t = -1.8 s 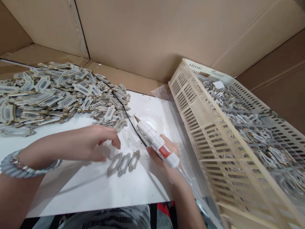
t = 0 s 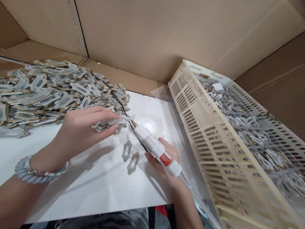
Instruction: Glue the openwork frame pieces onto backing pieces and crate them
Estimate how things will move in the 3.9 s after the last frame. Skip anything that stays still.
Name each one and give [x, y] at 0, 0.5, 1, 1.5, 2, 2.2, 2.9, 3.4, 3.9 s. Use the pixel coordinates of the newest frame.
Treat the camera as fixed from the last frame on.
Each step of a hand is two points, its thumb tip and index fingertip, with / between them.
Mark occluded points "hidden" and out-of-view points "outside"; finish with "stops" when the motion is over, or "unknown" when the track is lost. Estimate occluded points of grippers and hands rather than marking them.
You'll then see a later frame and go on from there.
white hot glue gun: [155, 148] [151, 150] [151, 149] [151, 148] [151, 148] [151, 148] [160, 143] [174, 137] [170, 139]
gray openwork frame piece: [110, 123] [112, 126] [112, 126] [113, 123] [114, 123] [114, 123] [116, 127] [141, 147] [142, 154]
left hand: [116, 122]/[118, 121] [118, 125]/[119, 128] [118, 125]/[119, 128] [118, 125]/[118, 130] [118, 124]/[119, 129] [118, 124]/[118, 128] [121, 128]/[120, 129] [137, 151]/[136, 140] [141, 139]/[140, 145]
right hand: [149, 151]/[158, 162] [146, 153]/[157, 162] [146, 152]/[155, 162] [146, 152]/[154, 162] [145, 151]/[155, 161] [146, 151]/[155, 161] [150, 146]/[156, 156] [147, 152]/[152, 147] [145, 158]/[148, 149]

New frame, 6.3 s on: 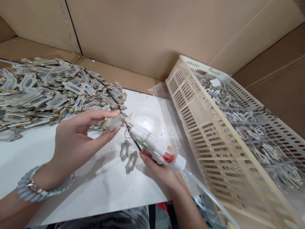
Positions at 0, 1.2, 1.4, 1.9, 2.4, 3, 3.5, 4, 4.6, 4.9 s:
white hot glue gun: [153, 145] [164, 137] [163, 135] [161, 135] [163, 135] [165, 134] [165, 134] [162, 140] [148, 150] [148, 149]
gray openwork frame piece: [112, 123] [103, 109] [103, 110] hidden hidden hidden hidden hidden hidden hidden
gray openwork frame piece: [125, 150] [125, 150] [125, 150] [125, 150] [125, 150] [125, 154] [123, 146] [115, 130] [112, 127] [111, 125]
left hand: [119, 127]/[116, 115] [105, 109]/[101, 105] [109, 110]/[104, 100] [128, 143]/[136, 142] [93, 102]/[85, 121] [113, 153]/[135, 150] [116, 147]/[125, 143] [116, 130]/[119, 133] [115, 126]/[114, 127] [116, 126]/[115, 128]
right hand: [141, 153]/[145, 161] [146, 146]/[150, 150] [145, 147]/[148, 148] [142, 147]/[148, 146] [145, 146]/[149, 145] [148, 143]/[150, 143] [147, 142]/[149, 144] [145, 146]/[148, 151] [140, 154]/[146, 161] [142, 153]/[148, 160]

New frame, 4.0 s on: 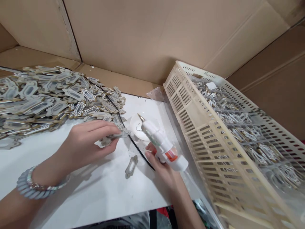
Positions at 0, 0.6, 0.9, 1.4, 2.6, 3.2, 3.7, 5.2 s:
white hot glue gun: [161, 144] [148, 154] [147, 153] [146, 153] [148, 153] [166, 142] stops
gray openwork frame piece: [114, 135] [112, 132] [111, 131] [111, 130] [109, 131] [128, 145] [139, 156] [104, 139]
left hand: [116, 135]/[119, 137] [115, 131]/[114, 133] [115, 131]/[115, 133] [116, 131]/[115, 133] [114, 130]/[117, 133] [126, 146]/[129, 133] [140, 162]/[131, 147] [107, 149]/[117, 129]
right hand: [145, 150]/[148, 155] [139, 158]/[146, 165] [142, 157]/[148, 164] [142, 156]/[149, 164] [142, 156]/[150, 165] [146, 151]/[148, 150] [143, 159]/[150, 154] [148, 157]/[147, 153]

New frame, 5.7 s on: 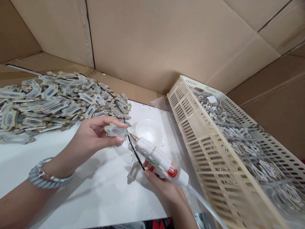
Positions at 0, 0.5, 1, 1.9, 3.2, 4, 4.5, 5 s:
white hot glue gun: [158, 158] [155, 160] [154, 159] [162, 153] [163, 150] [164, 151] [161, 151] [136, 172]
gray openwork frame piece: [116, 131] [117, 133] [117, 133] [106, 120] [105, 125] [108, 133] hidden hidden
left hand: [126, 138]/[124, 127] [126, 139]/[123, 129] [126, 138]/[124, 129] [116, 120]/[106, 116] [104, 125]/[102, 120] [102, 112]/[103, 112] [100, 141]/[102, 148] [97, 137]/[100, 141]
right hand: [141, 169]/[146, 174] [139, 173]/[145, 176] [140, 171]/[147, 174] [146, 159]/[155, 168] [147, 156]/[155, 166] [148, 156]/[155, 166] [147, 157]/[154, 167] [145, 177]/[140, 178]

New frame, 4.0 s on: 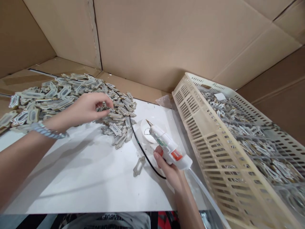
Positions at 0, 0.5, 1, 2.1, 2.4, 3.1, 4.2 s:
white hot glue gun: [168, 146] [165, 146] [142, 166] [147, 162] [148, 161] [145, 156] [145, 156]
left hand: [109, 109]/[111, 109] [108, 136]/[110, 142] [106, 132]/[108, 136] [95, 129]/[93, 128] [94, 126]/[92, 127] [97, 128]/[98, 128] [98, 132]/[101, 134]
right hand: [153, 150]/[159, 160] [152, 152]/[159, 161] [150, 171]/[145, 171] [165, 157]/[156, 153] [172, 161]/[157, 151] [153, 144]/[144, 137] [126, 104]/[125, 103]

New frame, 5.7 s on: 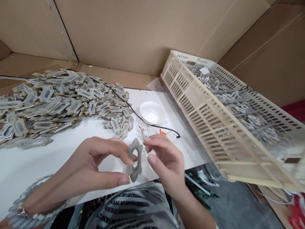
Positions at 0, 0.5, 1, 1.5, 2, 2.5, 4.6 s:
openwork frame with translucent backing: [135, 159] [140, 163] [142, 154] [140, 159] [141, 161] [141, 165] [143, 171]
left hand: [132, 178]/[132, 167] [131, 181]/[134, 169] [124, 158]/[131, 160] [127, 164]/[133, 157] [114, 175]/[141, 167] [116, 173]/[136, 168] [114, 183]/[126, 193]
right hand: [148, 155]/[141, 142] [141, 174]/[127, 155] [130, 175]/[141, 149] [134, 179]/[140, 151] [143, 178]/[143, 151] [140, 187]/[141, 155] [146, 192]/[143, 159]

